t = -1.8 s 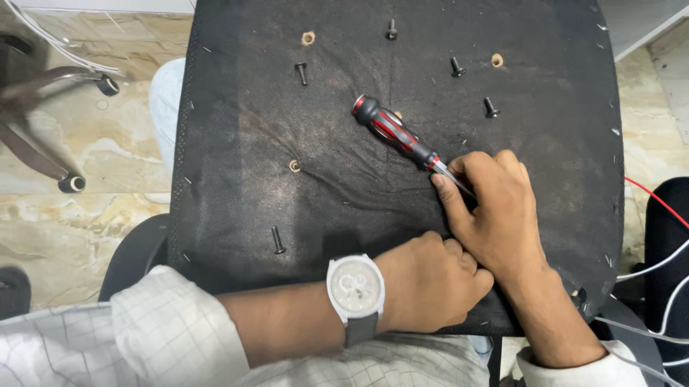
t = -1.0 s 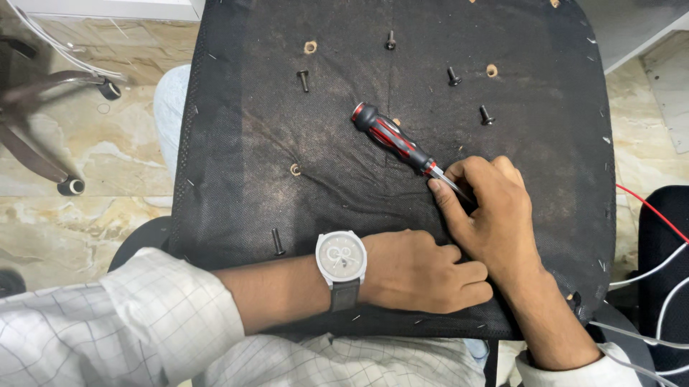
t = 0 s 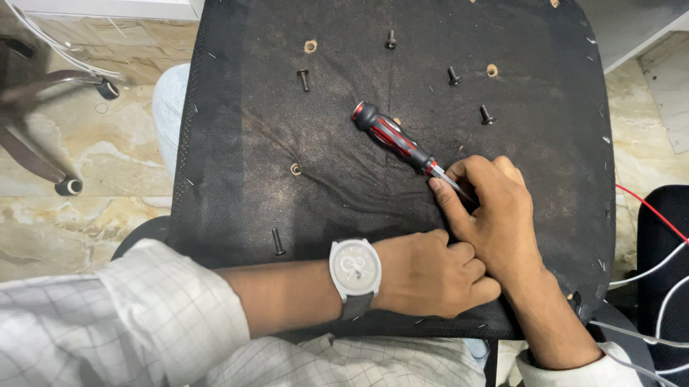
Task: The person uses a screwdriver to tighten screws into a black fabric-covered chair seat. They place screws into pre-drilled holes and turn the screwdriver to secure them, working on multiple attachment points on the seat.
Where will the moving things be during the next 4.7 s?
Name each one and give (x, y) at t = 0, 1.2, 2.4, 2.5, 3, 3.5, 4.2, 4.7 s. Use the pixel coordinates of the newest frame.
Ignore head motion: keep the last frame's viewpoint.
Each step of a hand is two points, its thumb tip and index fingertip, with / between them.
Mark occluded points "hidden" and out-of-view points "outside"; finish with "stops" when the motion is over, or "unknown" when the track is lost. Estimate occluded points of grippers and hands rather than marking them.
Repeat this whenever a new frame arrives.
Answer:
left hand: (469, 289)/(459, 282) (478, 314)/(459, 281) (467, 309)/(463, 279) (481, 308)/(465, 280) (463, 305)/(476, 278) (479, 298)/(460, 279) (460, 304)/(478, 272) (482, 308)/(462, 279)

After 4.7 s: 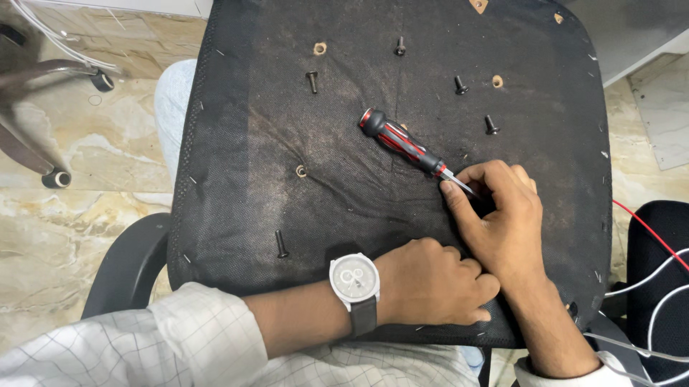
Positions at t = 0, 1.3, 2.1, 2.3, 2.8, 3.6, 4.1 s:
left hand: (482, 317)/(463, 288) (469, 322)/(462, 297) (483, 326)/(461, 300) (460, 318)/(462, 298) (475, 313)/(471, 292) (468, 310)/(478, 304) (491, 341)/(444, 303)

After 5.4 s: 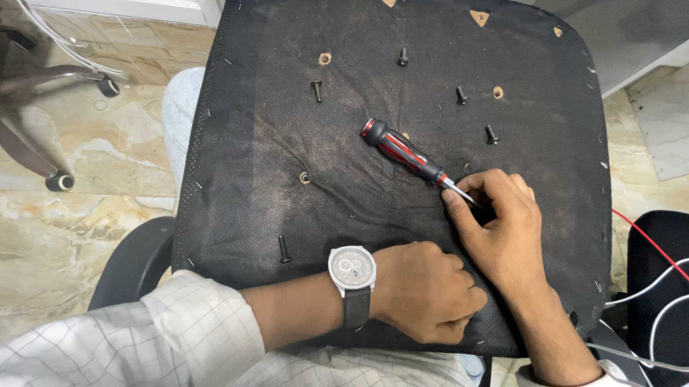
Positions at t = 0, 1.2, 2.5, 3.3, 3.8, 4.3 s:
left hand: (462, 319)/(444, 303) (466, 322)/(456, 304) (479, 325)/(466, 300) (478, 325)/(462, 293) (458, 328)/(461, 319) (483, 348)/(466, 301)

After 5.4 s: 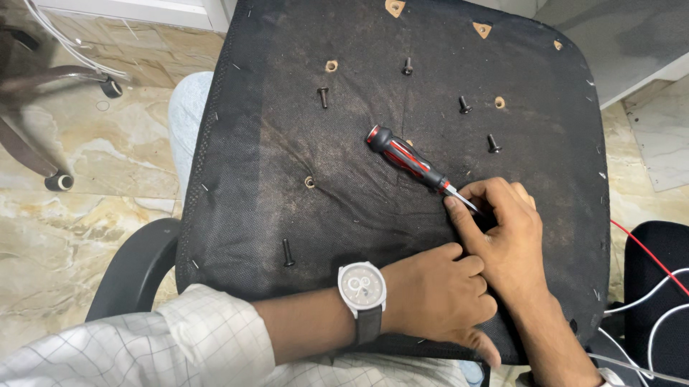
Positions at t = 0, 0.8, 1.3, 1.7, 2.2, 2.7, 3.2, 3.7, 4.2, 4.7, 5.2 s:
left hand: (487, 361)/(460, 309) (472, 335)/(459, 310) (479, 315)/(465, 307) (485, 347)/(450, 306) (473, 328)/(474, 317) (479, 333)/(461, 310) (477, 318)/(480, 313) (482, 349)/(454, 315) (482, 346)/(472, 304) (482, 348)/(454, 307) (476, 342)/(483, 310)

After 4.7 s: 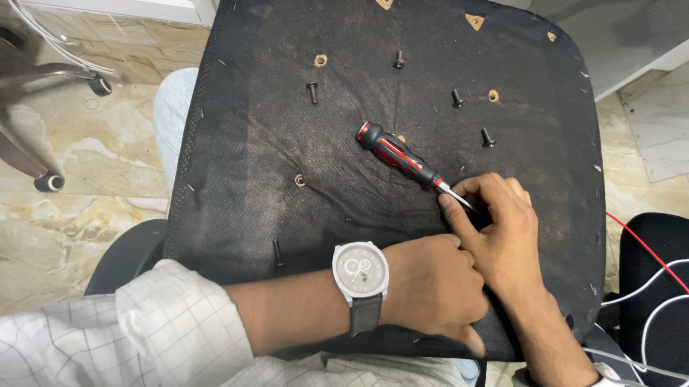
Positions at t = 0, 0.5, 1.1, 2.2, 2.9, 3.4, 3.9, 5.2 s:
left hand: (479, 349)/(450, 307) (472, 342)/(479, 309) (462, 343)/(473, 319) (477, 355)/(459, 302) (469, 329)/(461, 317) (473, 323)/(489, 321) (472, 339)/(469, 313) (474, 319)/(471, 316)

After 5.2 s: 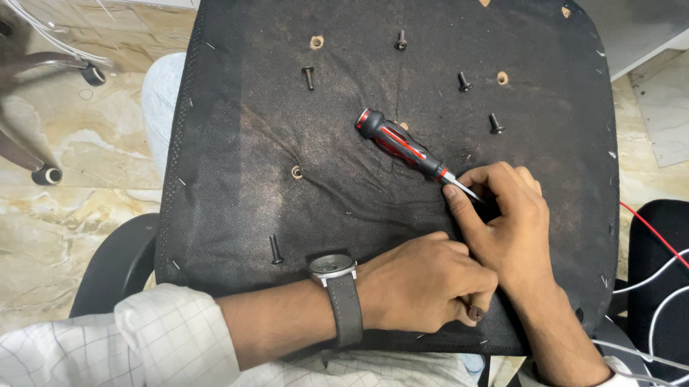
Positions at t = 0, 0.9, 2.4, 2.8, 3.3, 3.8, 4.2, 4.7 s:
red and black screwdriver: (416, 154) (417, 155) (556, 116) (512, 235) (491, 240) (521, 232) (384, 140) (343, 84)
long black screw: (474, 312) (476, 314) (355, 175) (377, 206) (377, 206) (377, 206) hidden hidden
left hand: (477, 315)/(474, 312) (469, 316)/(468, 317) (337, 194)/(339, 168) (273, 154)/(273, 141) (240, 224)/(223, 185) (234, 230)/(239, 210) (276, 192)/(267, 158) (290, 183)/(273, 173)
right hand: (447, 192)/(464, 190) (450, 194)/(464, 193) (483, 155)/(475, 166) (434, 182)/(431, 187) (432, 192)/(426, 169) (447, 168)/(439, 155) (306, 160)/(294, 164) (283, 116)/(298, 92)

